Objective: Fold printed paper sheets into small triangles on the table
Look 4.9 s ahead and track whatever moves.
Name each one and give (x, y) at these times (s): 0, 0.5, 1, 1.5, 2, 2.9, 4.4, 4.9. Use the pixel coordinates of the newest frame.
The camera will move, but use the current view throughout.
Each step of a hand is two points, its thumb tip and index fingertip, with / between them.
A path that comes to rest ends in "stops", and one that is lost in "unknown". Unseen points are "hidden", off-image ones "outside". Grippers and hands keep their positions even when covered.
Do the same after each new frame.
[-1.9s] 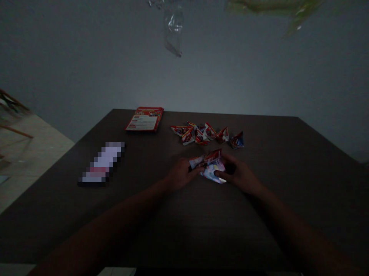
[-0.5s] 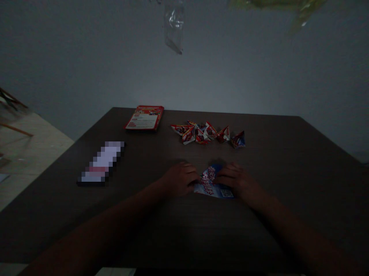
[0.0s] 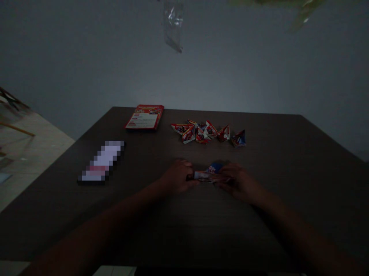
blue and red printed paper sheet: (210, 175) (210, 171) (209, 171) (208, 171) (210, 171) (210, 170) (213, 175) (207, 152)
left hand: (200, 184)/(192, 182) (201, 181)/(194, 180) (200, 180)/(194, 180) (200, 181)/(194, 180) (200, 180)/(194, 180) (201, 178)/(195, 177) (204, 171)/(199, 170) (197, 160)/(191, 159)
right hand: (217, 184)/(215, 180) (215, 178)/(217, 177) (213, 175)/(220, 179) (205, 179)/(215, 164) (216, 180)/(222, 161) (223, 175)/(224, 158) (217, 179)/(220, 157) (219, 167)/(214, 169)

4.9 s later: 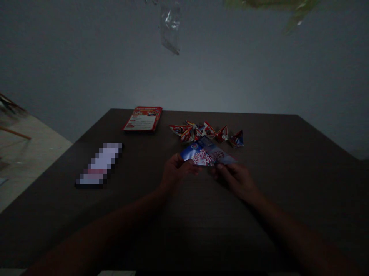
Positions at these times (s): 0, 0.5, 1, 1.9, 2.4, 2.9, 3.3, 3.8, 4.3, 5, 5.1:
blue and red printed paper sheet: (205, 153) (209, 161) (202, 165) (217, 160) (213, 166) (214, 166) (207, 184) stops
left hand: (195, 161)/(189, 160) (207, 176)/(201, 166) (198, 164)/(197, 162) (198, 178)/(207, 168) (204, 180)/(210, 175) (204, 180)/(206, 181) (201, 170)/(202, 163) (209, 178)/(208, 182) (206, 174)/(204, 184) (204, 175)/(203, 183) (203, 174)/(203, 182)
right hand: (218, 167)/(212, 169) (221, 162)/(222, 166) (212, 188)/(211, 180) (224, 171)/(222, 171) (218, 177)/(213, 176) (224, 174)/(218, 179) (218, 185)/(225, 194) (215, 189)/(222, 194) (217, 182)/(222, 186) (214, 181)/(216, 167) (215, 178)/(216, 173)

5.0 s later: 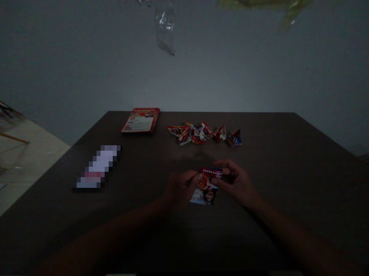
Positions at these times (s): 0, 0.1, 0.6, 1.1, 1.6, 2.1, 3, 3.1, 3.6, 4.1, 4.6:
blue and red printed paper sheet: (206, 187) (205, 186) (204, 182) (201, 181) (204, 184) (203, 185) (202, 184) (201, 183) (201, 181) (200, 178) (199, 174)
left hand: (201, 175)/(201, 184) (200, 175)/(201, 182) (197, 171)/(199, 177) (194, 168)/(196, 175) (199, 171)/(200, 178) (197, 168)/(199, 174) (197, 168)/(198, 174) (196, 166)/(198, 173) (195, 165)/(196, 171) (194, 163)/(195, 170) (191, 161)/(193, 166)
right hand: (212, 181)/(213, 167) (212, 178)/(214, 173) (215, 173)/(214, 171) (215, 170)/(212, 172) (209, 176)/(209, 176) (215, 169)/(210, 176) (213, 180)/(208, 169) (212, 179)/(207, 168) (212, 182)/(208, 164) (210, 184)/(207, 167) (208, 187)/(204, 166)

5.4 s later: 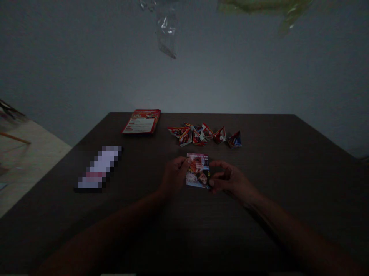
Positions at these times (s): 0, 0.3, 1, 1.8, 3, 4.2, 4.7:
left hand: (192, 159)/(193, 165) (192, 161)/(188, 152) (195, 168)/(198, 168) (192, 162)/(194, 160) (185, 166)/(189, 160) (197, 193)/(204, 175) (197, 193)/(203, 174)
right hand: (209, 183)/(209, 166) (214, 175)/(210, 171) (218, 175)/(215, 173) (215, 177)/(212, 172) (220, 186)/(209, 169) (212, 193)/(207, 193) (211, 187)/(210, 188)

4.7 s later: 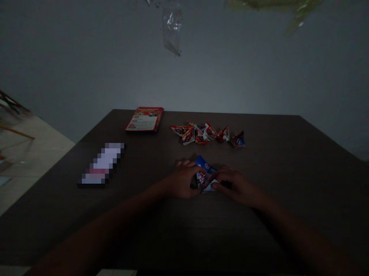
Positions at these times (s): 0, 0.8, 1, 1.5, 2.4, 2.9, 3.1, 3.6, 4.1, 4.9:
right hand: (214, 187)/(213, 188) (211, 180)/(213, 182) (211, 180)/(213, 182) (211, 179)/(213, 181) (211, 178)/(213, 181) (210, 178)/(213, 181) (211, 179)/(213, 180) (210, 178)/(213, 179) (209, 180)/(212, 176) (210, 190)/(211, 172)

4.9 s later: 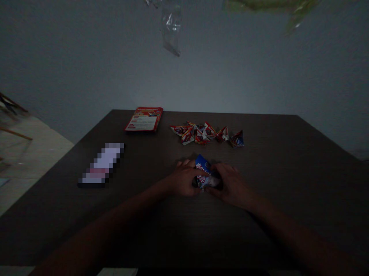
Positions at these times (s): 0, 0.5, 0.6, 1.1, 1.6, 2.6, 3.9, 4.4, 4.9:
left hand: (201, 193)/(210, 176) (200, 193)/(209, 176) (200, 193)/(209, 176) (200, 186)/(210, 177) (199, 184)/(209, 178) (211, 201)/(206, 180) (205, 187)/(204, 178) (202, 180)/(204, 178) (202, 180)/(202, 177)
right hand: (209, 189)/(210, 171) (226, 182)/(224, 174) (224, 183)/(223, 175) (208, 188)/(211, 170) (204, 187)/(211, 168) (221, 170)/(216, 167) (220, 182)/(217, 173) (216, 182)/(212, 178) (216, 178)/(213, 178)

